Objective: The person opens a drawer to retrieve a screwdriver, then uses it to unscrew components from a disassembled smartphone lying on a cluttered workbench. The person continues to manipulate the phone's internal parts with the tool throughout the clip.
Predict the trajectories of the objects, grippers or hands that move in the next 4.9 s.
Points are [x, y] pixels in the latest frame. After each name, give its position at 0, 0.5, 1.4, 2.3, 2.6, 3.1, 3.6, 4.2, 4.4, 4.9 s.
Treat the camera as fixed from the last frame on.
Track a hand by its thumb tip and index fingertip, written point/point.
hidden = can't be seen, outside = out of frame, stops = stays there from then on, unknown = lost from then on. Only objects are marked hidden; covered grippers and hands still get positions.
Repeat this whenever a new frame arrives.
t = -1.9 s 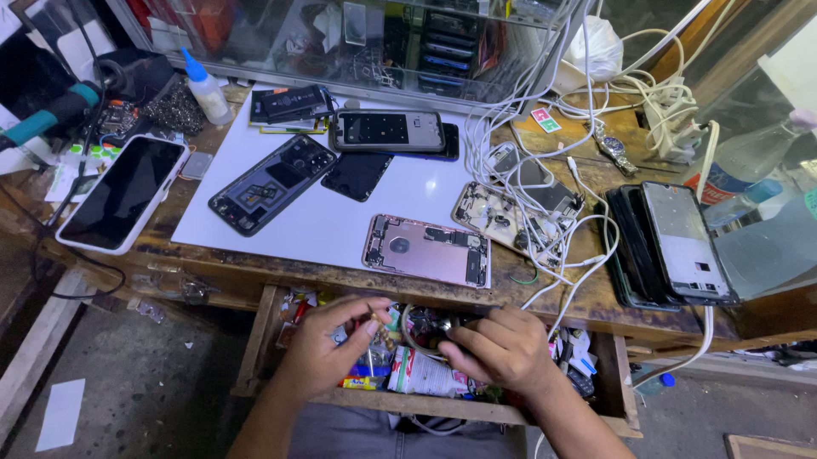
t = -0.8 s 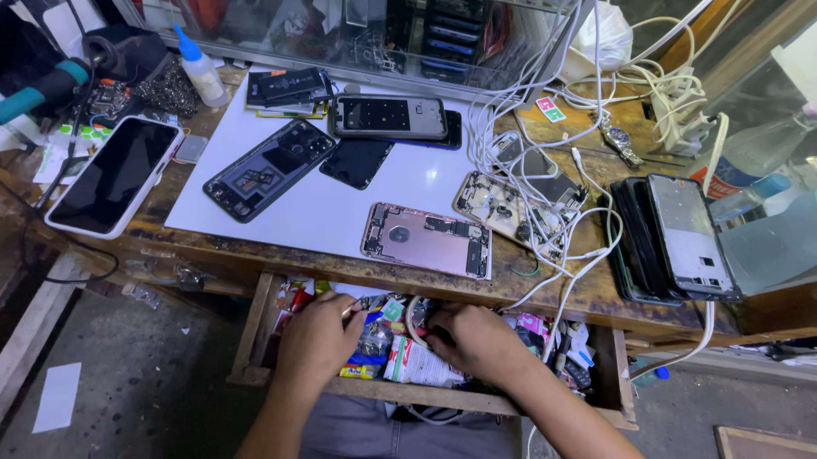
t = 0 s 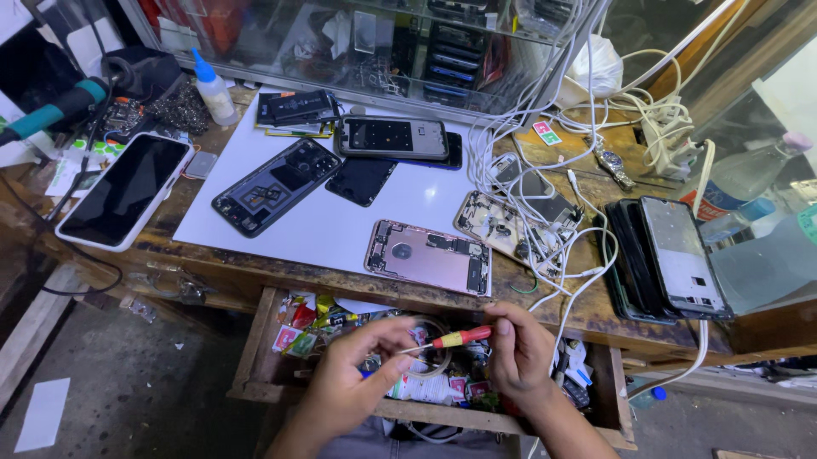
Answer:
red and yellow screwdriver: [457, 338] [456, 346] [466, 348] [498, 218] [507, 224] [501, 238] [506, 240] stops
left hand: [406, 359]/[412, 328] [442, 354]/[439, 337] [421, 349]/[420, 341] [495, 270]/[500, 157] [504, 263]/[514, 181] [497, 269]/[512, 202] [500, 275]/[518, 211] [502, 269]/[527, 223] [500, 272]/[522, 226] [507, 268]/[525, 225]
right hand: [503, 319]/[493, 306] [479, 336]/[465, 326] [500, 350]/[502, 334] [495, 306]/[505, 284] [491, 302]/[503, 281] stops

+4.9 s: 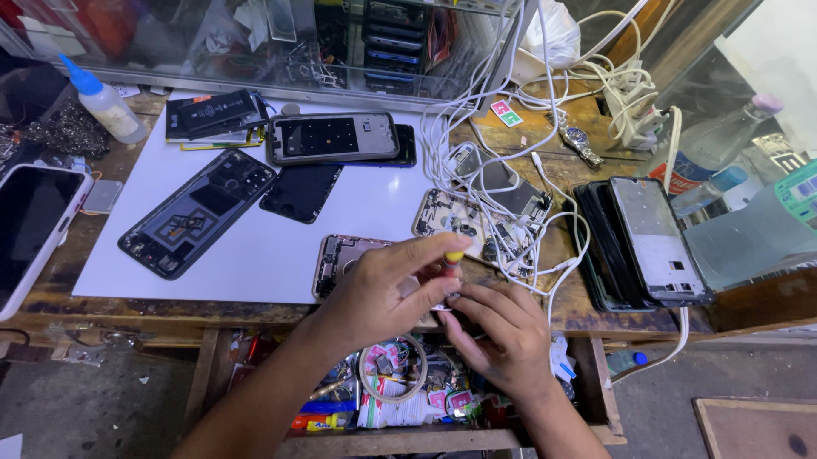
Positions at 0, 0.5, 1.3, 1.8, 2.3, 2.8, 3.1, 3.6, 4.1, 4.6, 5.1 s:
red and yellow screwdriver: [452, 263] [436, 365] [415, 373] [404, 377] stops
roll of thin tape: [392, 367] [395, 367] [399, 367] [359, 358] [362, 358] [358, 353] [358, 354] [363, 354] [372, 354] stops
blue-handled cutters: [329, 394] [329, 394] [334, 400] [336, 403] [324, 396] hidden hidden hidden [336, 421] [327, 415] [312, 431]
left hand: [454, 288]/[466, 240] [419, 391]/[469, 354] [400, 409]/[414, 384] [336, 413]/[341, 322] [336, 400]/[338, 317] [336, 377]/[324, 312] [336, 377]/[326, 319] [344, 380]/[330, 360] [352, 382]/[349, 366] [342, 387]/[341, 353] [332, 373]/[335, 349]

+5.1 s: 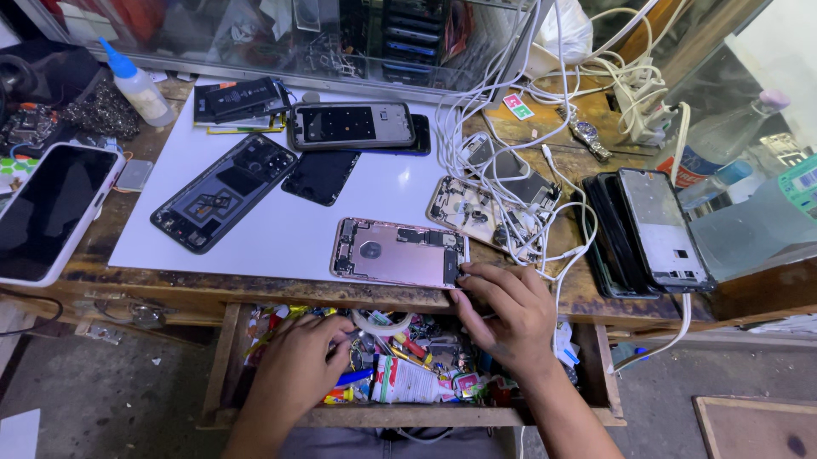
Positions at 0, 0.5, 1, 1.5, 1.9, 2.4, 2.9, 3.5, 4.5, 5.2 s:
brass screwdriver with dark cap: hidden hidden [325, 359] [322, 324] [301, 306] hidden hidden hidden hidden hidden
left hand: [344, 347]/[347, 325] [333, 338]/[336, 308] [314, 333]/[315, 326] [231, 346]/[210, 344] [249, 278]/[251, 262] [347, 310]/[353, 299] [262, 334]/[263, 331] [309, 360]/[313, 351] [328, 341]/[325, 328] [387, 374]/[372, 317]

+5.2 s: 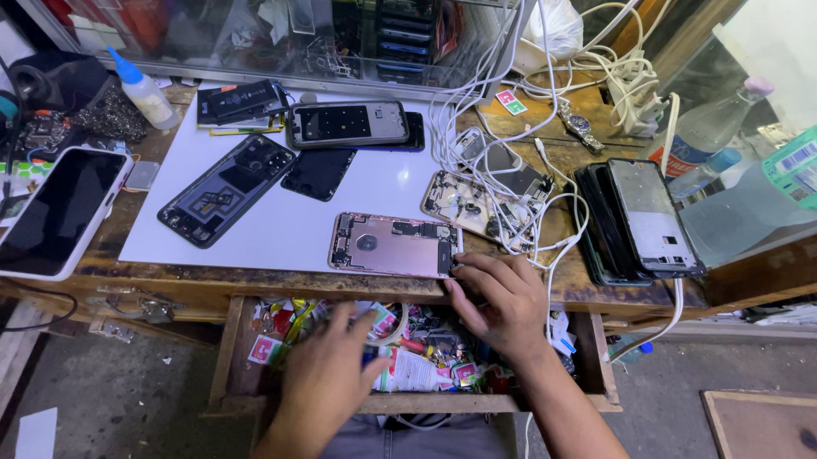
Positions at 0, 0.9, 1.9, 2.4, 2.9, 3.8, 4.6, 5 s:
red and yellow screwdriver: [415, 346] [377, 323] [326, 266] [329, 269] [329, 270] [326, 297] [319, 294] [344, 319]
slim gold screwdriver: hidden hidden hidden hidden hidden hidden [520, 319] [467, 326]
roll of thin tape: [384, 324] [384, 324] [366, 331] [371, 344] [375, 356] [366, 356] stops
left hand: [386, 364]/[371, 309] [376, 338]/[383, 327] [308, 282]/[313, 268] [309, 285]/[315, 273] [305, 284]/[311, 271] [298, 296]/[305, 288] [291, 293]/[298, 285] [326, 316]/[328, 311]
right hand: [452, 280]/[460, 269] [453, 284]/[461, 271] [398, 355]/[385, 340] [362, 334]/[365, 339] [391, 350]/[396, 343] [407, 345]/[401, 332] [528, 315]/[529, 276] [486, 335]/[478, 299]

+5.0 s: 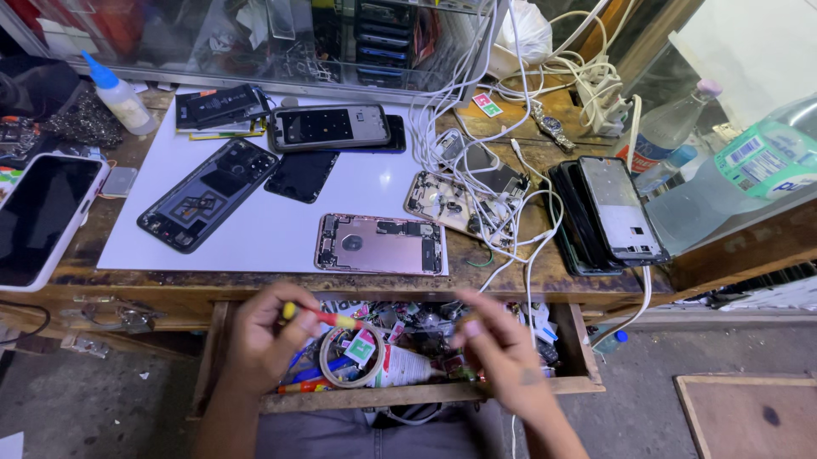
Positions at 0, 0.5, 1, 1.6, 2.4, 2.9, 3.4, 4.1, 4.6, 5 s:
red and yellow screwdriver: [329, 319] [353, 339] hidden hidden hidden hidden hidden hidden hidden hidden
slim gold screwdriver: [454, 319] [396, 329] [403, 350] stops
silver screwdriver with black cap: hidden hidden hidden [539, 326] [522, 325] [552, 324] stops
left hand: [311, 316]/[313, 311] [371, 347]/[368, 311] [369, 344]/[371, 330] [369, 343]/[371, 329] [375, 343]/[377, 332] [424, 321]/[424, 318] [443, 317]/[443, 320] [462, 317]/[452, 319] [468, 363]/[467, 325] [483, 343]/[489, 318]
right hand: [469, 328]/[460, 294] [405, 351]/[399, 309] [512, 350]/[537, 351] [541, 346]/[560, 324] [515, 330]/[510, 320] [569, 325]/[560, 326] [579, 324]/[577, 335] [582, 318]/[581, 335] [575, 317]/[573, 326] [578, 312]/[577, 324]

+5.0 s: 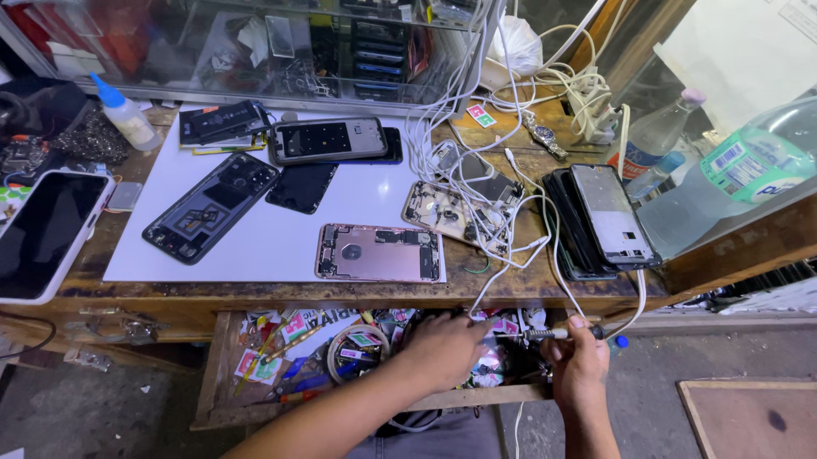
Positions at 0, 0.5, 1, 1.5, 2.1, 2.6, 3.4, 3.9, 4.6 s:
orange and yellow screwdriver: [301, 397] [301, 397] [301, 397] [301, 397] [301, 397] [301, 397] [342, 383] [335, 386] [376, 256]
left hand: [480, 352]/[486, 328] [458, 356]/[470, 348] [448, 359]/[460, 335] [452, 385]/[458, 341] [368, 391]/[379, 346] [288, 360]/[292, 322] [334, 392]/[335, 389] [319, 397]/[334, 379] [374, 274]/[380, 222]
right hand: [574, 321]/[573, 332] [574, 320]/[577, 332] [574, 320]/[572, 322] [566, 319]/[563, 322] [528, 321]/[522, 323] [519, 324]/[520, 323] [525, 324]/[523, 319] [525, 327]/[524, 322] [507, 337]/[522, 335]

